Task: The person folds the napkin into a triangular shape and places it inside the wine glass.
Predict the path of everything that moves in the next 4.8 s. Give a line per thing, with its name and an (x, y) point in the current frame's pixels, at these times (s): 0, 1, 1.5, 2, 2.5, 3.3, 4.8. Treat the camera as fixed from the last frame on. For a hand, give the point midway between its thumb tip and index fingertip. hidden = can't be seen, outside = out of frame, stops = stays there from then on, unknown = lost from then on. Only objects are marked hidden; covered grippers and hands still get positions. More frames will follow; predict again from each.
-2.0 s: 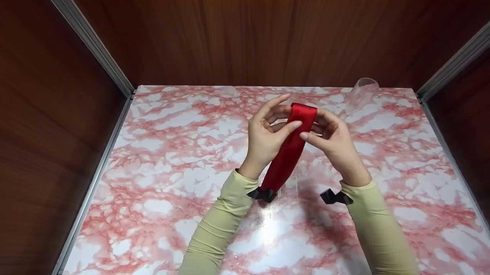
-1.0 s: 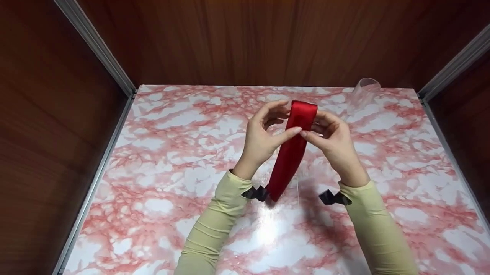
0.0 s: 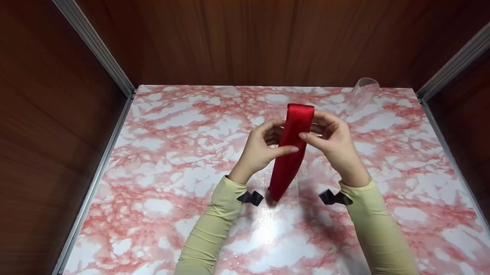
red satin napkin: (290, 150) (290, 148) (291, 148) (293, 151) (299, 149) (301, 145) (300, 143)
left hand: (297, 133) (298, 131) (300, 135) (299, 148) (296, 162) (292, 164) (293, 145)
right hand: (305, 123) (305, 122) (305, 121) (305, 122) (311, 119) (314, 116) (312, 120)

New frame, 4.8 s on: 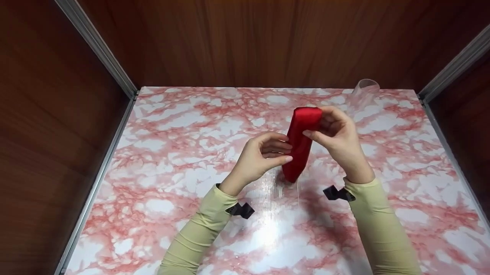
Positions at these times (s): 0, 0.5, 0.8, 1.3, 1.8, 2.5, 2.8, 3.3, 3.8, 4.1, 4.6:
red satin napkin: (300, 144) (298, 144) (297, 141) (290, 142) (287, 145) (286, 147) (287, 145) (284, 144) (283, 142) (283, 141) (286, 143)
left hand: (293, 146) (289, 140) (288, 138) (284, 133) (285, 137) (284, 139) (285, 139) (284, 139) (283, 141) (282, 141) (286, 145)
right hand: (312, 121) (310, 122) (308, 123) (298, 140) (295, 151) (298, 153) (299, 142) (302, 137) (304, 131) (302, 135) (299, 140)

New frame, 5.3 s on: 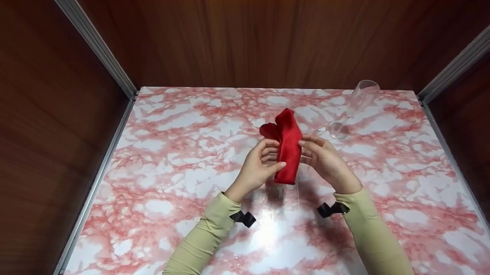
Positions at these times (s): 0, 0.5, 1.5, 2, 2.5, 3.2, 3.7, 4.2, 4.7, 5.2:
red satin napkin: (288, 145) (289, 143) (287, 144) (287, 143) (284, 143) stops
left hand: (287, 152) (286, 152) (286, 144) (285, 142) (282, 145) (276, 141) stops
right hand: (301, 138) (300, 139) (297, 142) (297, 142) (295, 143) (297, 143) (314, 139) (330, 132) (337, 129) (345, 127)

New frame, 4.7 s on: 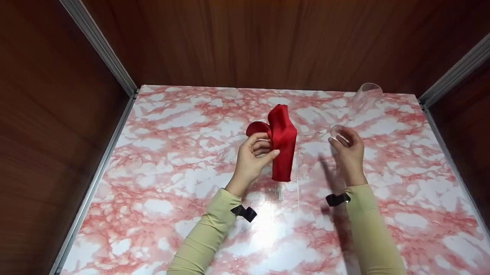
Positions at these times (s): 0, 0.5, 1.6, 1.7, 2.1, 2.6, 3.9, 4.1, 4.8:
right hand: (338, 131) (347, 130) (349, 126) stops

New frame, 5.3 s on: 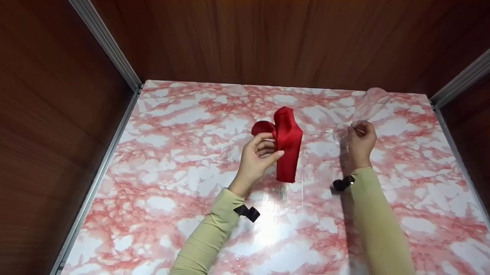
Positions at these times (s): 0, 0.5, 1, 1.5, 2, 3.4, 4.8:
red satin napkin: (287, 143) (287, 142) (283, 142) (280, 141) (278, 141) (275, 141) (278, 129)
clear wine glass: (364, 112) (357, 113) (339, 117) (317, 127) (304, 136) (301, 142) (306, 150)
left hand: (283, 142) (282, 141) (279, 142) (276, 142) (274, 141) (271, 141) (274, 130)
right hand: (355, 124) (349, 126) (332, 129) (310, 138) (299, 146) (297, 154) (332, 145)

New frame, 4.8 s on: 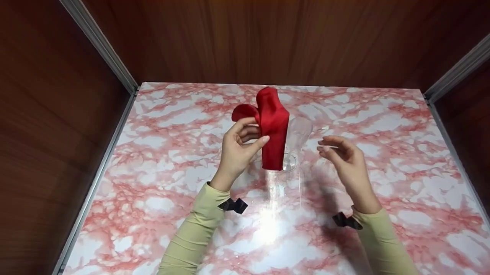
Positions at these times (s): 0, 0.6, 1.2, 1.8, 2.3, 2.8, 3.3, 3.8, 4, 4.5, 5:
red satin napkin: (273, 126) (292, 108) (307, 96) (310, 86) (309, 87) (309, 93) (308, 95) (307, 98) (307, 100) (305, 104) (305, 105)
left hand: (268, 127) (284, 111) (300, 100) (304, 90) (302, 92) (302, 97) (301, 98) (301, 101) (301, 102) (300, 108) (300, 110)
right hand: (327, 141) (324, 117) (320, 105) (322, 94) (321, 95) (319, 100) (319, 101) (318, 103) (317, 105) (315, 111) (315, 114)

